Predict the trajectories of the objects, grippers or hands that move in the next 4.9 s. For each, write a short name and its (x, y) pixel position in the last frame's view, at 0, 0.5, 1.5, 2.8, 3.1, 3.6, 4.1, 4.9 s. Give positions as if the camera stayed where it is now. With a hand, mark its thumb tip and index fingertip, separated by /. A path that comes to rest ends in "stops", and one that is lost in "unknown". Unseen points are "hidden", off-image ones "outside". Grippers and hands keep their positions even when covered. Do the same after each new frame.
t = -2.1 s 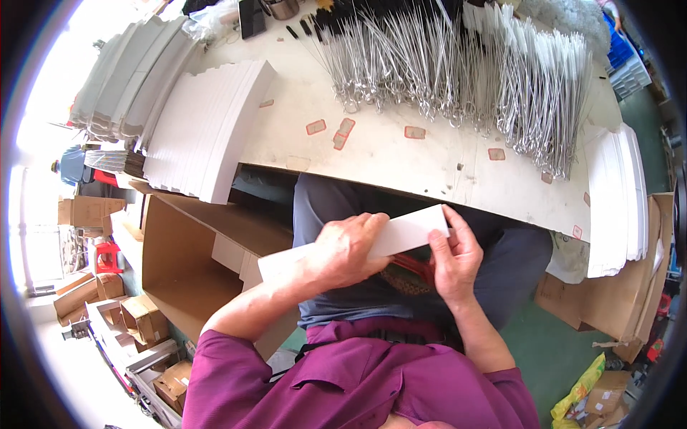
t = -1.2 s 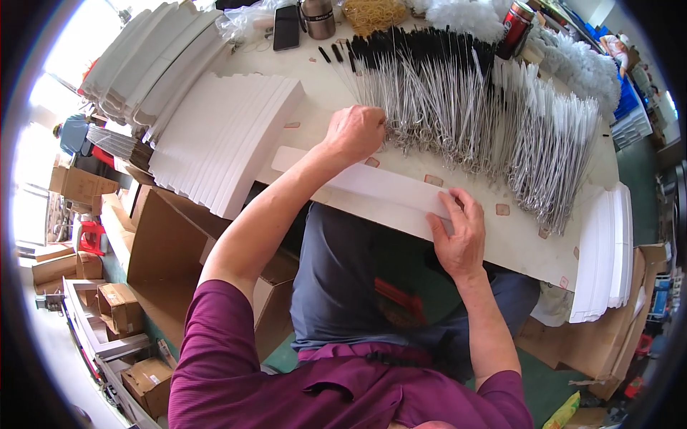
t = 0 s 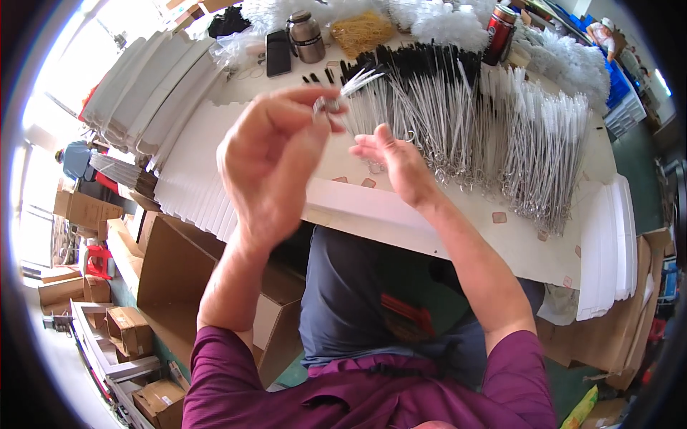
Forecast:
bunch of black-bristled wire brushes: (341, 94) (494, 195) (532, 226) (496, 160) (524, 161) (455, 230) (449, 258) (479, 267)
bunch of white-bristled wire brushes: hidden hidden (483, 130) (536, 121) (520, 157) (460, 248) (446, 262) (475, 267)
left hand: (317, 122)/(320, 128) (428, 279)/(435, 276) (477, 187)/(465, 182) (499, 67)/(503, 77) (459, 23)/(475, 53) (422, 152)/(418, 160) (408, 189)/(404, 188) (382, 228)/(377, 179)
right hand: (380, 132)/(359, 133) (515, 183)/(489, 166) (531, 233)/(515, 230) (499, 146)/(489, 149) (529, 162)/(512, 169) (468, 256)/(452, 269) (460, 279)/(443, 280) (484, 283)/(471, 291)

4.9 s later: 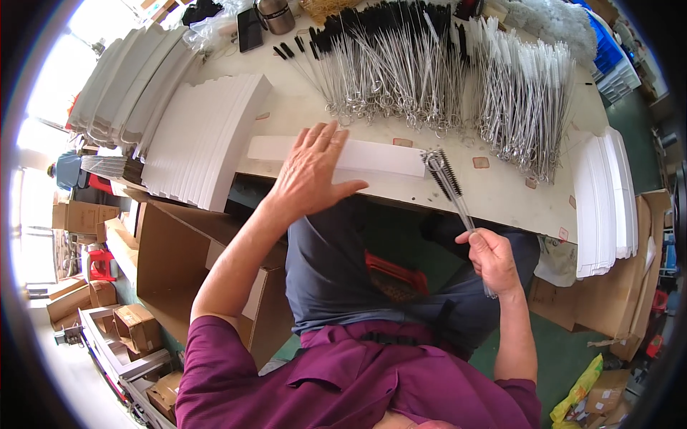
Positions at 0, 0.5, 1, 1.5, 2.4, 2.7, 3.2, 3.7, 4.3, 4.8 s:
long white cardboard box: (337, 154) (301, 134) (288, 128) (313, 150) (327, 240) (328, 251) (338, 255) (341, 260) (343, 267) (343, 267)
bunch of black-bristled wire brushes: (464, 218) (467, 233) (412, 245) (404, 235) (384, 251) (397, 235) (409, 240) (407, 243) (403, 241) (403, 247)
bunch of white-bristled wire brushes: (459, 218) (464, 233) (407, 245) (401, 237) (386, 252) (404, 236) (410, 242) (407, 245) stops
left hand: (358, 181)/(348, 133) (303, 173)/(299, 156) (276, 94)/(298, 93) (310, 129)/(331, 127) (376, 264)/(394, 222) (365, 259)/(374, 225) (376, 257)/(375, 229) (382, 265)/(377, 235) (384, 270)/(380, 242) (385, 269)/(377, 246)
right hand: (471, 234)/(459, 244) (476, 243)/(461, 244) (433, 269)/(417, 267) (429, 261)/(416, 259) (408, 255)/(394, 249) (446, 217)/(455, 200) (437, 223)/(420, 221) (414, 239)/(413, 231) (404, 244)/(407, 241) (407, 256)/(411, 244)

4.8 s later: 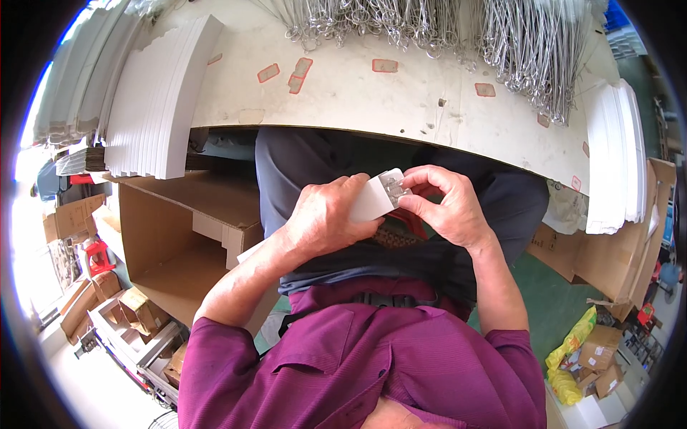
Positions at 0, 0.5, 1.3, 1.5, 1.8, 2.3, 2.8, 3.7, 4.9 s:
long white cardboard box: (324, 218) (325, 218) (323, 222) (323, 223) (323, 222) (328, 231) (333, 239) (331, 246) (270, 196)
left hand: (375, 217)/(363, 190) (374, 219)/(367, 185) (372, 220)/(372, 182) (373, 222)/(373, 184) (373, 221)/(373, 182) (377, 219)/(384, 169) (382, 224)/(392, 185) (387, 227)/(383, 187) (302, 179)/(295, 157)
right hand: (400, 202)/(404, 187) (408, 183)/(413, 180) (401, 194)/(409, 193) (400, 194)/(409, 186) (398, 190)/(406, 186) (407, 200)/(405, 184) (399, 200)/(399, 190) (401, 192)/(399, 201) (413, 166)/(407, 147)

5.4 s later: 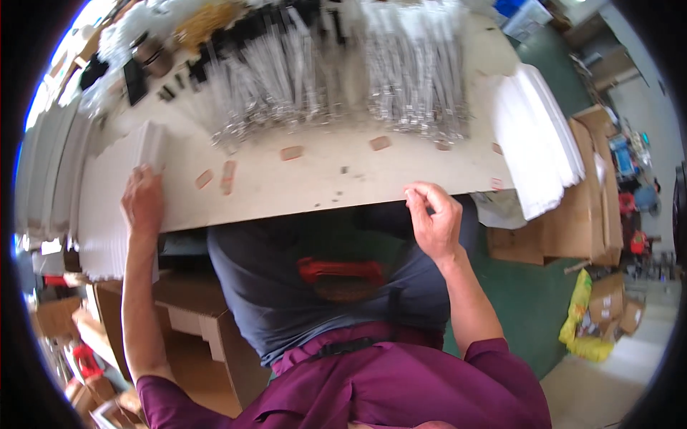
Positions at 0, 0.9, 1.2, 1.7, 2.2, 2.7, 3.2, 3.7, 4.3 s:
long white cardboard box: hidden (518, 135) (531, 145) (360, 178) (317, 211) (295, 214) (293, 217) (295, 223) (299, 221)
left hand: (154, 177)/(146, 169) (245, 206)/(243, 174) (262, 214)/(262, 184) (332, 226)/(347, 182) (349, 231)/(363, 179) (329, 222)/(338, 180) (329, 231)/(339, 188) (332, 235)/(339, 198) (334, 236)/(334, 194)
right hand: (412, 191)/(412, 188) (517, 197)/(536, 177) (535, 192)/(556, 176) (409, 217)/(411, 177) (394, 232)/(391, 193) (373, 225)/(390, 192) (389, 212)/(382, 206) (393, 209)/(377, 217) (367, 231)/(363, 190)

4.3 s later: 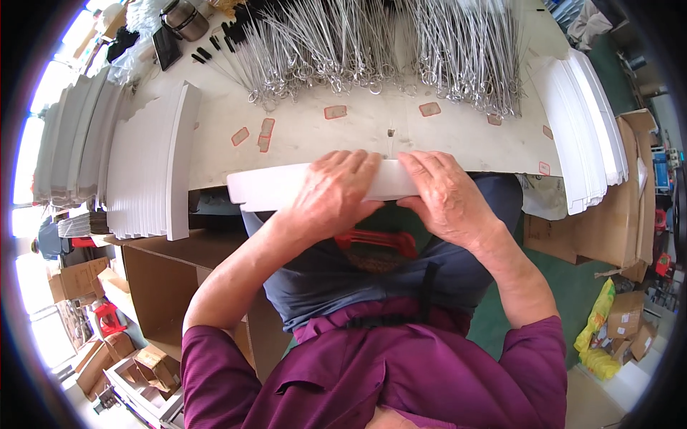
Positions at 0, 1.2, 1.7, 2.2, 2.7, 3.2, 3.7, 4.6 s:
long white cardboard box: (335, 182) (353, 155) (365, 169) (319, 231) (323, 246) (322, 267) (325, 279) (315, 266)
left hand: (371, 201)/(375, 156) (365, 194)/(349, 134) (313, 191)/(297, 150) (358, 234)/(344, 195) (362, 236)/(341, 203) (369, 240)/(362, 199) (372, 248)/(364, 212) (363, 246)/(357, 212)
right hand: (406, 200)/(405, 155) (374, 185)/(370, 138) (438, 177)/(437, 144) (391, 202)/(394, 172) (377, 216)/(383, 194) (373, 225)/(373, 224) (372, 227)/(371, 211) (373, 216)/(377, 223)

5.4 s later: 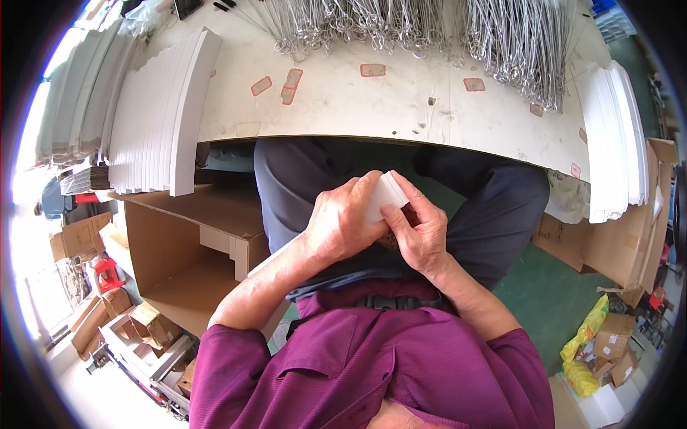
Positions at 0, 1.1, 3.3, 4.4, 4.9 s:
long white cardboard box: (335, 241) (330, 162) (319, 113) stops
bunch of black-bristled wire brushes: hidden (242, 15) (336, 24) (525, 91) (518, 89)
left hand: (384, 214)/(376, 172) (336, 179)/(328, 140) (257, 141)/(254, 146) (424, 62)/(425, 56) (444, 24)/(461, 15)
right hand: (383, 207)/(390, 177) (432, 146)/(438, 121) (375, 9)/(306, 18) (520, 102)/(496, 97) (515, 104)/(492, 99)

